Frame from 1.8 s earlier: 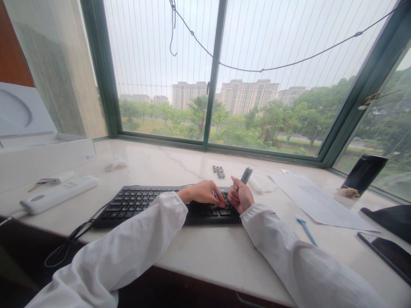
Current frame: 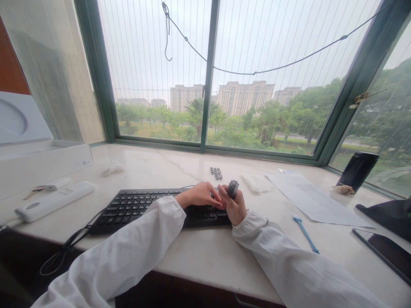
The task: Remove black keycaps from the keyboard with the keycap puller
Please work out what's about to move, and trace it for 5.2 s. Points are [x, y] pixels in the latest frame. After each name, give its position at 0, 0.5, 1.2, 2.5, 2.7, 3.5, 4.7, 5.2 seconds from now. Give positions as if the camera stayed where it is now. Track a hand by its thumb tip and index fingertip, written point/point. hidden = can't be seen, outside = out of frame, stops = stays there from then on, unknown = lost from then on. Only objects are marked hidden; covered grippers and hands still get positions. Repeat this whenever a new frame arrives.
gray keycap puller tool: [232, 192] [240, 181] [229, 181] [228, 181] stops
left hand: [223, 208]/[221, 207] [224, 196]/[221, 196] [220, 182]/[217, 182] [218, 187]/[218, 183] stops
right hand: [220, 187]/[225, 203] [229, 175]/[232, 190] [221, 183]/[221, 185] [221, 185]/[221, 188] stops

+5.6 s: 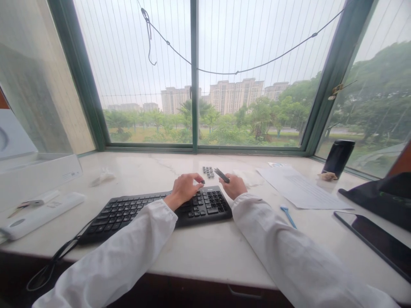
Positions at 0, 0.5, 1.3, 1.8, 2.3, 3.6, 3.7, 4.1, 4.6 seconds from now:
gray keycap puller tool: [223, 177] [223, 177] [223, 178] [222, 178] [222, 178] [237, 172] [239, 171] [229, 180] [230, 183]
black keycap: [202, 183] [201, 175] stops
left hand: [203, 184]/[203, 182] [202, 176]/[201, 174] [205, 175]/[205, 173] [205, 175]/[205, 173] [205, 175]/[205, 173] [214, 208]/[213, 201] [214, 215]/[214, 207] [215, 214]/[215, 209] [215, 213]/[215, 211]

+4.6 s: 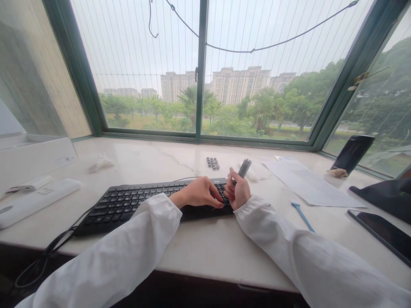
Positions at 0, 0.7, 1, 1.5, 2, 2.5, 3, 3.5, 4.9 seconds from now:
gray keycap puller tool: [240, 176] [232, 177] [228, 188] [237, 200] [230, 171] [228, 171] stops
left hand: [224, 207]/[222, 204] [222, 208]/[221, 203] [222, 207]/[214, 203] [222, 207]/[218, 204] [222, 207]/[220, 202] [222, 206]/[219, 202] [220, 207]/[219, 202] [220, 206]/[221, 204] [220, 198]/[218, 200]
right hand: [230, 166]/[232, 179] [220, 171]/[226, 187] [214, 185]/[217, 197] [216, 189]/[228, 203] [231, 174]/[234, 181] [229, 173]/[231, 180] stops

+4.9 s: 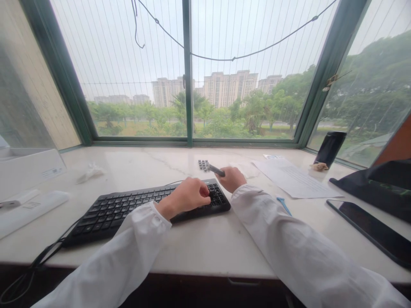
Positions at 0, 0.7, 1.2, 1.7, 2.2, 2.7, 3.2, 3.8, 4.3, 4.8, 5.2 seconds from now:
gray keycap puller tool: [217, 171] [217, 172] [217, 172] [219, 168] [218, 172] [220, 172] [220, 172] [221, 167] [227, 164] [228, 166] [222, 172]
black keycap: hidden [205, 182] [206, 183] [207, 181] [199, 176] [198, 165] [196, 165] [200, 169] stops
left hand: [209, 199]/[208, 201] [205, 185]/[203, 183] [208, 186]/[206, 184] [207, 184]/[206, 182] [198, 178]/[197, 177] [200, 170]/[197, 165] [199, 172]/[196, 164] [203, 171]/[198, 169] [202, 180]/[195, 185] [207, 194]/[206, 192] [207, 197]/[208, 193]
right hand: [217, 174]/[219, 180] [207, 177]/[210, 187] [208, 181]/[213, 187] [213, 172]/[213, 179] [219, 176]/[222, 178] [221, 175]/[225, 178] [221, 175]/[225, 178] [223, 172]/[224, 175] [223, 164]/[223, 174] [219, 158]/[223, 174] [214, 162]/[219, 178]

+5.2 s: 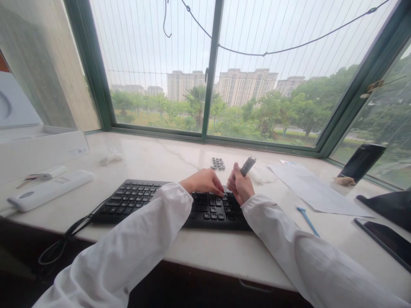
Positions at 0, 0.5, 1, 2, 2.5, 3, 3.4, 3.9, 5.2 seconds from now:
gray keycap puller tool: [243, 172] [241, 171] [239, 171] [235, 174] [241, 164] [233, 169] [231, 170] stops
black keycap: hidden hidden hidden hidden hidden [221, 174] [220, 176] [217, 174] [208, 156]
left hand: [224, 196]/[224, 191] [223, 196]/[223, 190] [223, 196]/[222, 191] [225, 195]/[221, 193] [226, 187]/[223, 186] [225, 176]/[221, 175] [223, 181]/[222, 176] [219, 176]/[219, 174] [209, 159]/[207, 157]
right hand: [236, 161]/[238, 178] [234, 161]/[236, 175] [229, 163]/[237, 177] [224, 168]/[227, 183] [231, 163]/[236, 178] [224, 175]/[224, 178] [224, 176]/[224, 179] [227, 176]/[228, 180] [239, 179]/[238, 178]

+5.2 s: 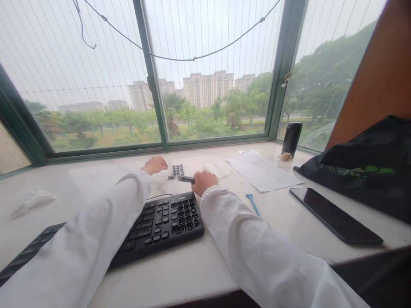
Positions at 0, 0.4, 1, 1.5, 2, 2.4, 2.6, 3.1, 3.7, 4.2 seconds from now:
gray keycap puller tool: [187, 179] [187, 180] [187, 181] [186, 175] [206, 164] [191, 176] [188, 178] [186, 179] [177, 184] [174, 193]
left hand: [168, 169]/[166, 168] [171, 169]/[170, 167] [172, 169]/[170, 167] [173, 170]/[171, 170] [174, 212]/[175, 207] [172, 216]/[175, 209] stops

